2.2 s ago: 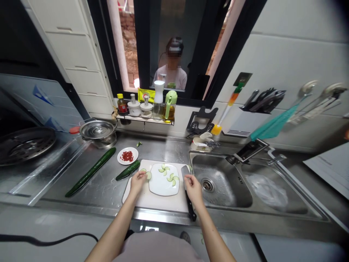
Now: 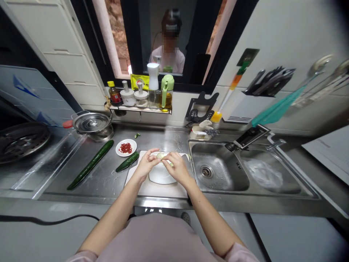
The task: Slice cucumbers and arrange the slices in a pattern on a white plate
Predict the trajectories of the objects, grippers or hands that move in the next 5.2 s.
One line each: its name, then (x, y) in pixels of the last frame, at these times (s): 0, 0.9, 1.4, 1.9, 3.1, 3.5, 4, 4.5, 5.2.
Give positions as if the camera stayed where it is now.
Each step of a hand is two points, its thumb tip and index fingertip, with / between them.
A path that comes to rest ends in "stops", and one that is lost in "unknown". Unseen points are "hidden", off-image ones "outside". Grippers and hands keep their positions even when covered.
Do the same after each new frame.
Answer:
thin cucumber slice: (160, 156) (162, 165) (163, 171) (162, 173) (161, 173) (161, 174) (161, 174) (161, 177) (161, 177)
left hand: (162, 158)/(159, 150) (163, 167)/(161, 159) (160, 172)/(162, 165) (159, 174)/(162, 168) (158, 173)/(159, 170) (159, 174)/(160, 171) (159, 174)/(160, 171) (146, 169)/(145, 166) (139, 168)/(139, 166)
right hand: (163, 160)/(162, 161) (164, 169)/(165, 172) (164, 175)/(164, 178) (164, 176)/(164, 178) (164, 179)/(163, 178) (164, 179)/(163, 179) (164, 179)/(163, 179) (166, 177)/(165, 175) (169, 176)/(167, 175)

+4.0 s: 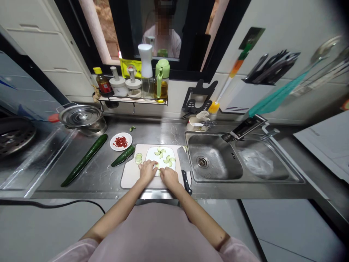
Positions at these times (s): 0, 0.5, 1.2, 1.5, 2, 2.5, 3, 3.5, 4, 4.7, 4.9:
thin cucumber slice: (138, 160) (138, 160) (138, 159) (138, 162) (145, 158) (154, 156) (156, 159) (156, 160) (156, 162) (157, 163) (157, 160)
left hand: (156, 167)/(157, 164) (143, 163)/(142, 159) (136, 162)/(136, 159) (134, 163)/(136, 160) (143, 156)/(144, 153) (153, 157)/(153, 155) (153, 157)/(154, 157) (153, 159)/(154, 158) stops
right hand: (161, 172)/(161, 172) (164, 169)/(162, 167) (166, 169)/(164, 168) (165, 169)/(162, 168) (161, 161)/(159, 159) (155, 155)/(155, 157) (157, 156)/(157, 158) (157, 157)/(157, 159) (157, 159)/(157, 161) stops

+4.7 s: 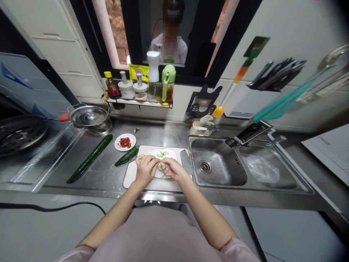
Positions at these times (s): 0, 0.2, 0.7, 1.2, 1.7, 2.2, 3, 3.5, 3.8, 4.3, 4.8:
left hand: (158, 162)/(160, 162) (159, 162)/(158, 160) (160, 162)/(158, 157) (158, 168)/(158, 163) (158, 171)/(159, 170) (158, 171)/(159, 171) (159, 168)/(156, 167) stops
right hand: (162, 161)/(162, 163) (162, 160)/(162, 161) (162, 163)/(161, 165) (163, 167)/(162, 168) (165, 167)/(162, 168) (165, 167)/(163, 168) (167, 173)/(167, 174) (168, 175)/(167, 175) (168, 174)/(168, 174) (164, 173)/(162, 172) (164, 173)/(162, 171)

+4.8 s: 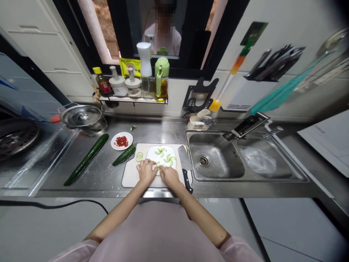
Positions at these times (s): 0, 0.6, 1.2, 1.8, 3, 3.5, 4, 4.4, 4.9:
thin cucumber slice: (139, 158) (139, 158) (140, 158) hidden (161, 149) (160, 152) (156, 153) (153, 153) (152, 155)
left hand: (156, 165)/(155, 164) (138, 161)/(135, 157) (139, 160)/(138, 157) unknown
right hand: (162, 170)/(160, 168) (178, 163)/(176, 160) (175, 163)/(173, 161) (172, 159)/(170, 158) (163, 147)/(162, 151) (162, 149)/(161, 152) (160, 152)/(159, 154) (156, 157)/(155, 159) (154, 158)/(154, 160)

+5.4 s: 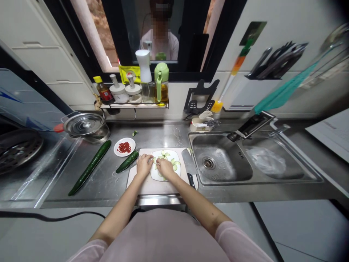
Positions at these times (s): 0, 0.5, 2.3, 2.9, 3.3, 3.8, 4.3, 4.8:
thin cucumber slice: hidden hidden (143, 161) (143, 161) (145, 160) (156, 160) (160, 160) (160, 157)
right hand: (158, 164)/(157, 163) (157, 167)/(157, 166) (166, 160)/(166, 161) (170, 166)/(168, 168) (172, 168)/(171, 171) (167, 160)/(166, 158) (164, 159)/(162, 160) (164, 160)/(163, 162)

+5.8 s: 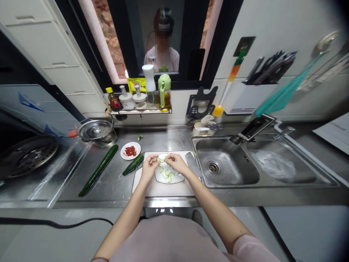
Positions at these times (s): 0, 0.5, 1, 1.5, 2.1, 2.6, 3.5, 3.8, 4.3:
left hand: (160, 160)/(158, 156) (156, 167)/(155, 164) (155, 168)/(155, 165) (154, 168)/(155, 165) (158, 165)/(159, 165) (159, 165)/(159, 166) (155, 162)/(157, 160) (147, 154)/(147, 151) (117, 149)/(114, 148)
right hand: (166, 160)/(165, 162) (163, 164)/(163, 164) (162, 164)/(162, 164) (162, 164)/(162, 164) (165, 163)/(165, 163) (166, 162)/(167, 163) (191, 162)/(189, 165) (191, 162)/(191, 164) (186, 164)/(187, 166)

